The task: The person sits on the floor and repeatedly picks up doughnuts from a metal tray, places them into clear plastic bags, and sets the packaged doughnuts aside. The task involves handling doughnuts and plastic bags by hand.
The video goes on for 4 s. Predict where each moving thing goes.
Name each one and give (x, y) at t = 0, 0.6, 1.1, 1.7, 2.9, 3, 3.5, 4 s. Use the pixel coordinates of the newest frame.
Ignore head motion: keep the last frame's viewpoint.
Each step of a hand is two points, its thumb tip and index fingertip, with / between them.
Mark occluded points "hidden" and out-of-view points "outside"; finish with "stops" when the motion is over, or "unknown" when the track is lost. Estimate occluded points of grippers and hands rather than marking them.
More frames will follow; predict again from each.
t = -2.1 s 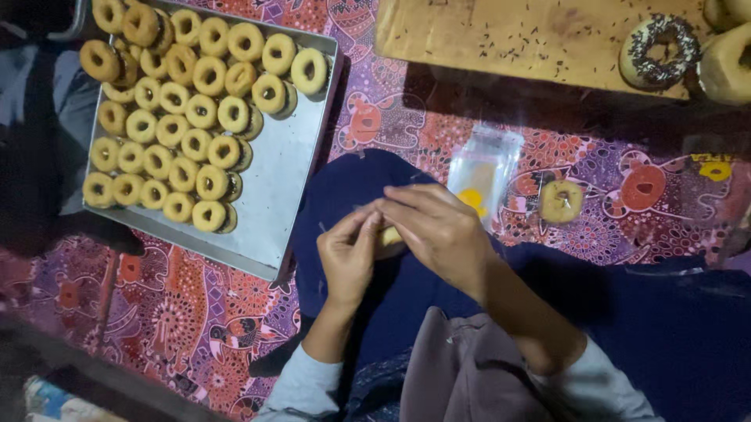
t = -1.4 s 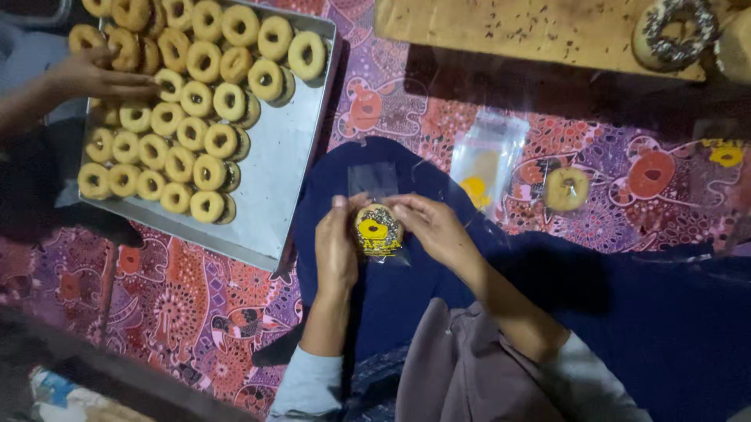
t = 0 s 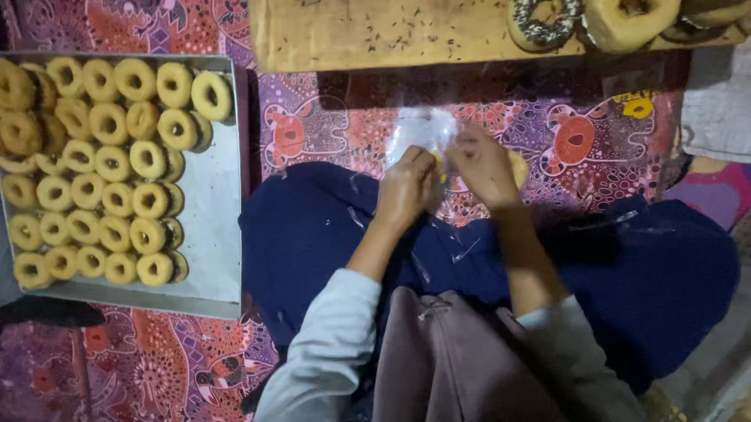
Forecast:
chocolate sprinkled doughnut: hidden outside outside outside (366, 181) (337, 230) (294, 299) (301, 307)
clear bag with yellow logo: (437, 162) (472, 154) (480, 112) (562, 71) (374, 171) (357, 217) (311, 284) (318, 291)
left hand: (428, 174)/(424, 163) (423, 147)/(427, 143) (455, 127)/(455, 119) (505, 23)/(502, 17) (415, 227)/(414, 205) (351, 241)/(354, 230) (296, 263)/(295, 250) (294, 259)/(292, 247)
right hand: (453, 149)/(469, 125) (473, 151)/(481, 120) (503, 141)/(503, 122) (640, 38)/outside (407, 195)/(395, 158) (384, 233)/(377, 215) (300, 268)/(273, 249) (314, 280)/(290, 255)

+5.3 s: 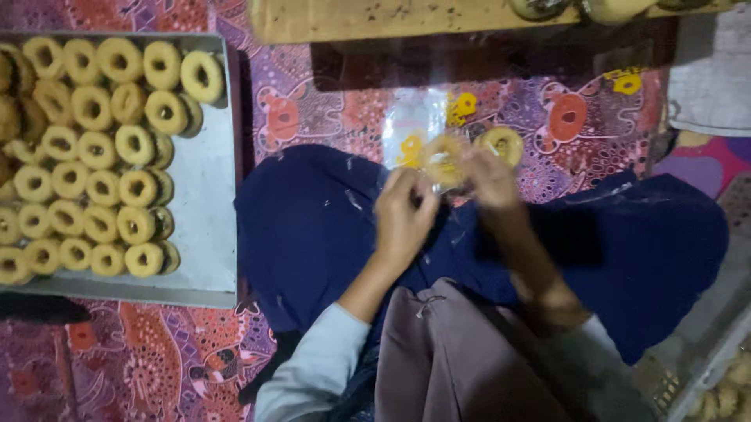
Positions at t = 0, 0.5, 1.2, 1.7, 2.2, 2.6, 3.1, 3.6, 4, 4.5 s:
sprinkled doughnut in printed bag: (501, 145) (626, 240) outside hidden hidden hidden hidden hidden hidden hidden
chocolate sprinkled doughnut: (446, 162) (507, 164) outside hidden hidden hidden hidden hidden hidden hidden
clear bag with yellow logo: (444, 166) (509, 166) outside hidden hidden hidden hidden hidden hidden hidden
clear bag with yellow logo: (461, 108) (461, 108) (467, 97) (565, 159) (494, 147) (434, 181) (428, 172) (428, 175) (429, 159) (417, 147)
left hand: (423, 190)/(419, 190) (495, 160)/(486, 154) (476, 80)/(469, 78) (548, 143)/(549, 137) (475, 133)/(467, 118) (406, 151)/(404, 149) (418, 159)/(417, 144) (419, 162)/(420, 149) (429, 141)/(408, 133) (397, 143)/(401, 140)
right hand: (467, 161)/(456, 160) (535, 159)/(535, 140) outside (583, 166)/(594, 143) (515, 150)/(511, 154) (474, 140)/(474, 133) (525, 116)/(523, 107) (480, 114)/(489, 106) (434, 158)/(437, 153) (424, 134)/(418, 117)

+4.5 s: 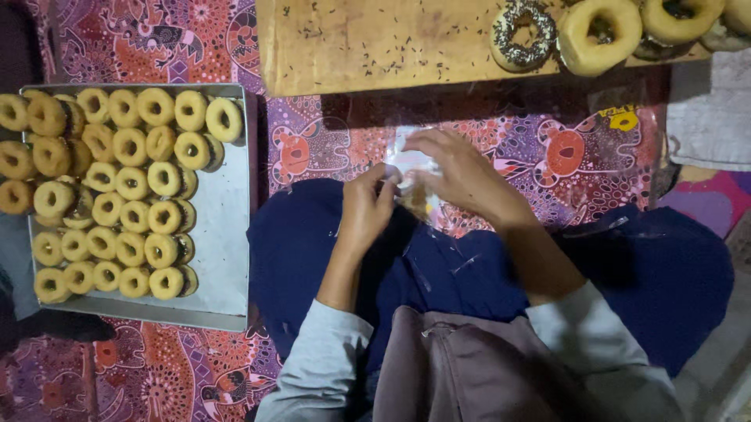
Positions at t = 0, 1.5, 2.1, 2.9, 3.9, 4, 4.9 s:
golden doughnut with sprinkled side: (601, 34) (601, 34) (610, 41) (444, 134) (320, 312) (324, 311) (287, 261)
clear bag with yellow logo: (411, 182) (421, 166) (445, 139) (441, 131) (323, 309) (327, 308) (288, 260)
left hand: (393, 177)/(397, 175) (427, 190)/(428, 183) (414, 106)/(414, 94) (477, 191)/(444, 148) (297, 272)/(304, 264) (304, 278)/(308, 268) (264, 293)/(273, 299)
right hand: (417, 171)/(411, 154) (443, 196)/(433, 170) (573, 68)/(639, 17) (460, 177)/(476, 120) (318, 296)/(291, 284) (308, 291)/(284, 275) (328, 258)/(330, 255)

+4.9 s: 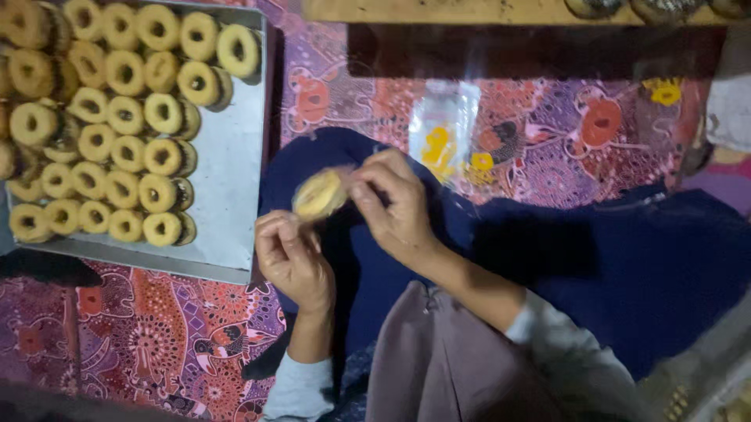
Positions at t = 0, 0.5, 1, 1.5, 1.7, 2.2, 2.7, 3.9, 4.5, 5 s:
golden doughnut with sprinkled side: (320, 195) (540, 140) (551, 151) (562, 162) (566, 166) (566, 166) (566, 166) (566, 166) (566, 166) hidden
chocolate sprinkled doughnut: (593, 6) (593, 6) (593, 6) (593, 6) (593, 6) (557, 80) (454, 112) (368, 224) (388, 181) (554, 153)
clear bag with yellow logo: (320, 195) (539, 140) (550, 151) (562, 162) (566, 166) (566, 166) (566, 166) (566, 166) (566, 166) hidden
clear bag with yellow logo: (481, 163) (506, 164) (537, 119) (596, 63) (525, 62) (454, 51) (458, 98) (366, 220) (388, 180) (555, 152)
left hand: (292, 225)/(301, 233) (493, 123)/(480, 106) (514, 118)/(514, 111) (547, 131)/(543, 110) (507, 68)/(490, 42) (390, 42)/(419, 29) (499, 178)/(459, 112) (319, 205)/(325, 189) (367, 197)/(365, 199) (443, 116)/(447, 104)
right hand: (367, 194)/(368, 193) (560, 131)/(554, 132) (545, 117)/(543, 110) (555, 117)/(579, 67) (511, 138)/(510, 113) (544, 119)/(563, 72) (468, 138)/(472, 82) (381, 212)/(368, 199) (418, 181)/(424, 173) (569, 118)/(595, 97)

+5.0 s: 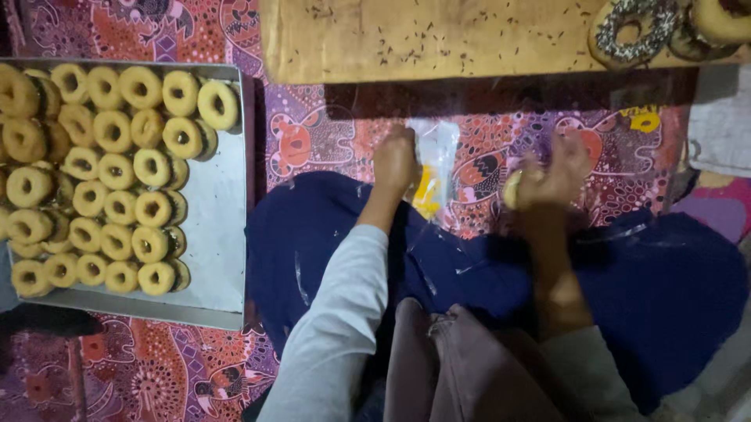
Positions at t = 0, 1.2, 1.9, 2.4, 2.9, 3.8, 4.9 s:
chocolate sprinkled doughnut: (519, 190) (523, 215) stops
chocolate sprinkled doughnut: (630, 30) (630, 30) (427, 176) (371, 245) (304, 351) (307, 288) (373, 213)
clear bag with yellow logo: (519, 190) (523, 215) stops
clear bag with yellow logo: (427, 176) (444, 162) (415, 167) (359, 242) (310, 322) (321, 277) (395, 214)
left hand: (408, 151)/(410, 140) (402, 128)/(405, 120) (361, 142)/(392, 99) (411, 302)/(393, 269) (288, 309)/(295, 299) (321, 292)/(291, 228) (333, 192)/(343, 163)
right hand: (529, 153)/(554, 130) (566, 101)/(678, 24) (415, 217)/(442, 159) (404, 260)/(391, 218) (306, 331)/(296, 321) (323, 278)/(309, 257) (388, 245)/(400, 191)

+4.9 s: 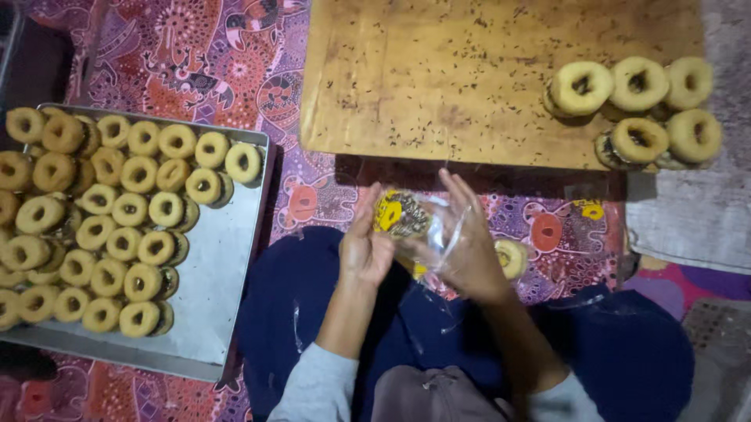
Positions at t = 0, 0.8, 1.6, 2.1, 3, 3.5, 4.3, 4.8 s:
chocolate sprinkled doughnut: (402, 217) (507, 106) (507, 106) (507, 106) (425, 186) (368, 296) (319, 310) (336, 291)
clear bag with yellow logo: hidden (433, 215) (437, 210) (432, 202) (419, 182) (371, 289) (326, 292) (335, 276)
left hand: (363, 203)/(374, 182) (419, 221)/(421, 213) (415, 187)/(410, 165) (414, 167)/(399, 153) (442, 218)/(411, 186) (353, 288)/(361, 278) (308, 293)/(312, 279) (315, 282)/(312, 269)
right hand: (411, 248)/(428, 202) (702, 239)/(732, 225) (459, 215)/(464, 189) (449, 207)/(446, 191) (422, 211)/(438, 171) (392, 283)/(390, 273) (354, 288)/(349, 256) (347, 267)/(335, 262)

